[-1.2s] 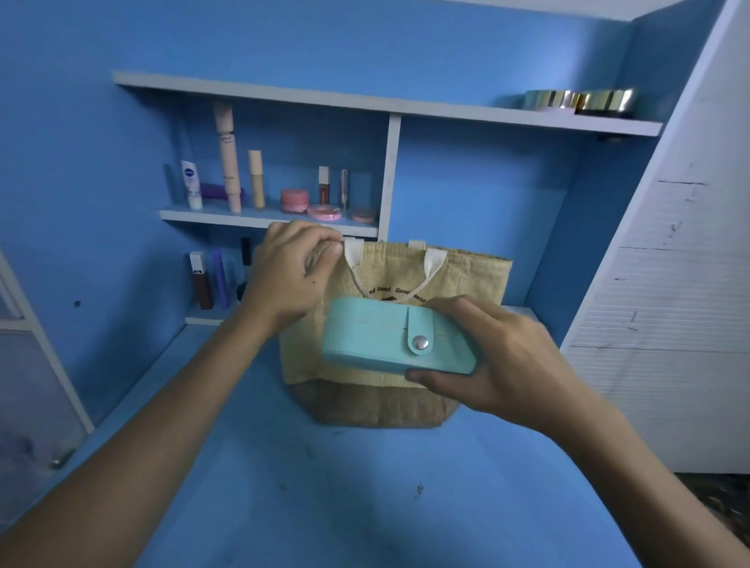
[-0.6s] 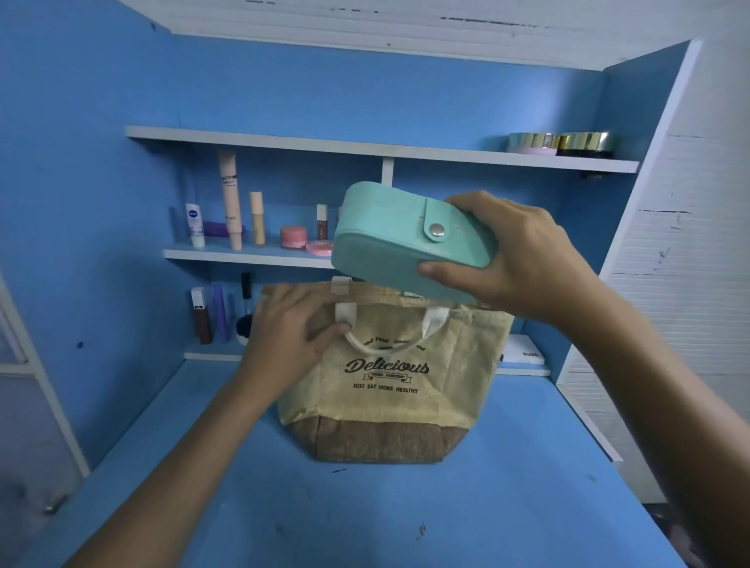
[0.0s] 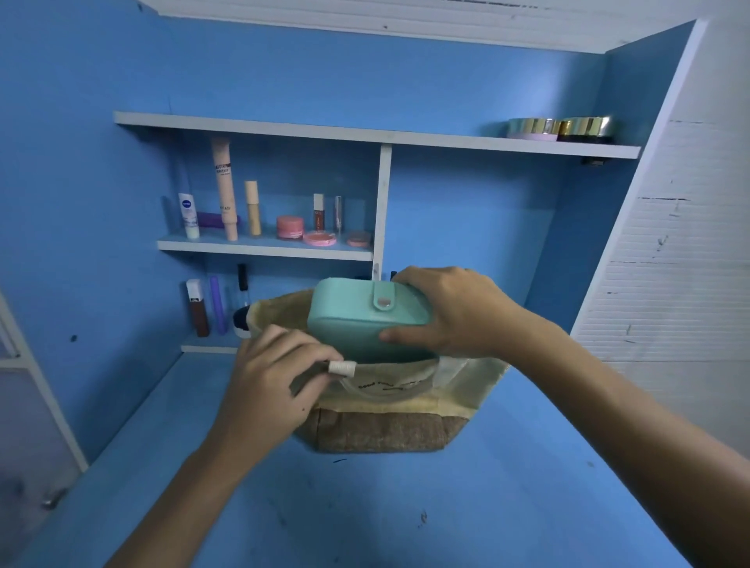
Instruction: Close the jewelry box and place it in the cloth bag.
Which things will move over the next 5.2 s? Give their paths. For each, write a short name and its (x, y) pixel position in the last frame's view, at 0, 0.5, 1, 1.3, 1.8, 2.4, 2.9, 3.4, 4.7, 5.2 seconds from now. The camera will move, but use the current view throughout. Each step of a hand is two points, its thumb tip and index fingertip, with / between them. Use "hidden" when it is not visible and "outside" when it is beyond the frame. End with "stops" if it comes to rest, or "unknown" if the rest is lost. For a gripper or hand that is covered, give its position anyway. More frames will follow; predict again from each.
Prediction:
mint green jewelry box: (373, 319) (373, 369) (375, 373) (395, 378) (395, 378) (395, 378) (395, 378) (395, 378) hidden hidden
left hand: (336, 365)/(334, 360) (329, 402)/(335, 401) (336, 408)/(337, 405) (342, 399)/(338, 397) (338, 408)/(345, 387) (496, 357)/(503, 357) (493, 363)/(506, 370) (473, 359)/(487, 360) (270, 294)/(265, 292) (307, 326)/(285, 289)
right hand: (378, 330)/(390, 288) (373, 377)/(369, 333) (390, 394)/(381, 346) (410, 359)/(396, 336) (505, 348)/(509, 340) (521, 343)/(516, 353) (525, 344)/(520, 350) (514, 349)/(508, 343) (494, 320)/(501, 336) (500, 346)/(490, 330)

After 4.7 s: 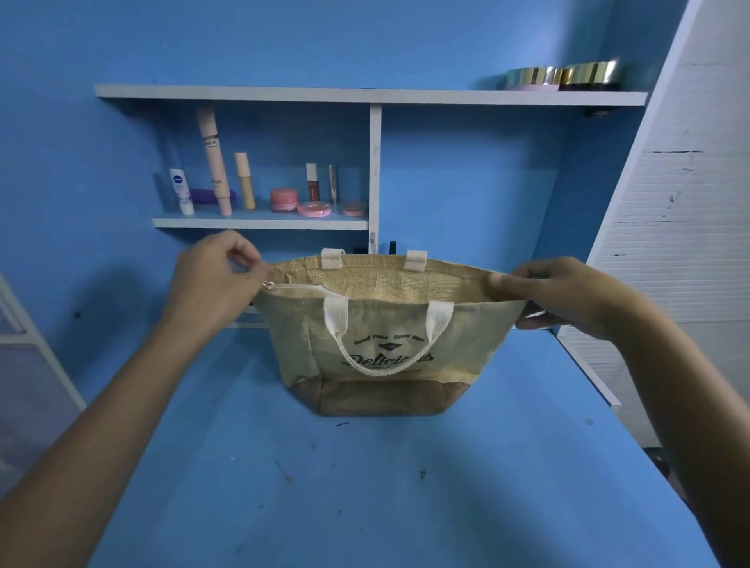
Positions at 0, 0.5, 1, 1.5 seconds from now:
beige cloth tote bag: (384, 337) (384, 337) (480, 346) (610, 380)
left hand: (264, 264)/(258, 263) (300, 294)/(279, 259) (392, 242)/(375, 240) (535, 229)/(524, 233)
right hand: (490, 281)/(498, 298) (496, 307)/(486, 292) (610, 319)/(599, 301) (748, 415)/outside

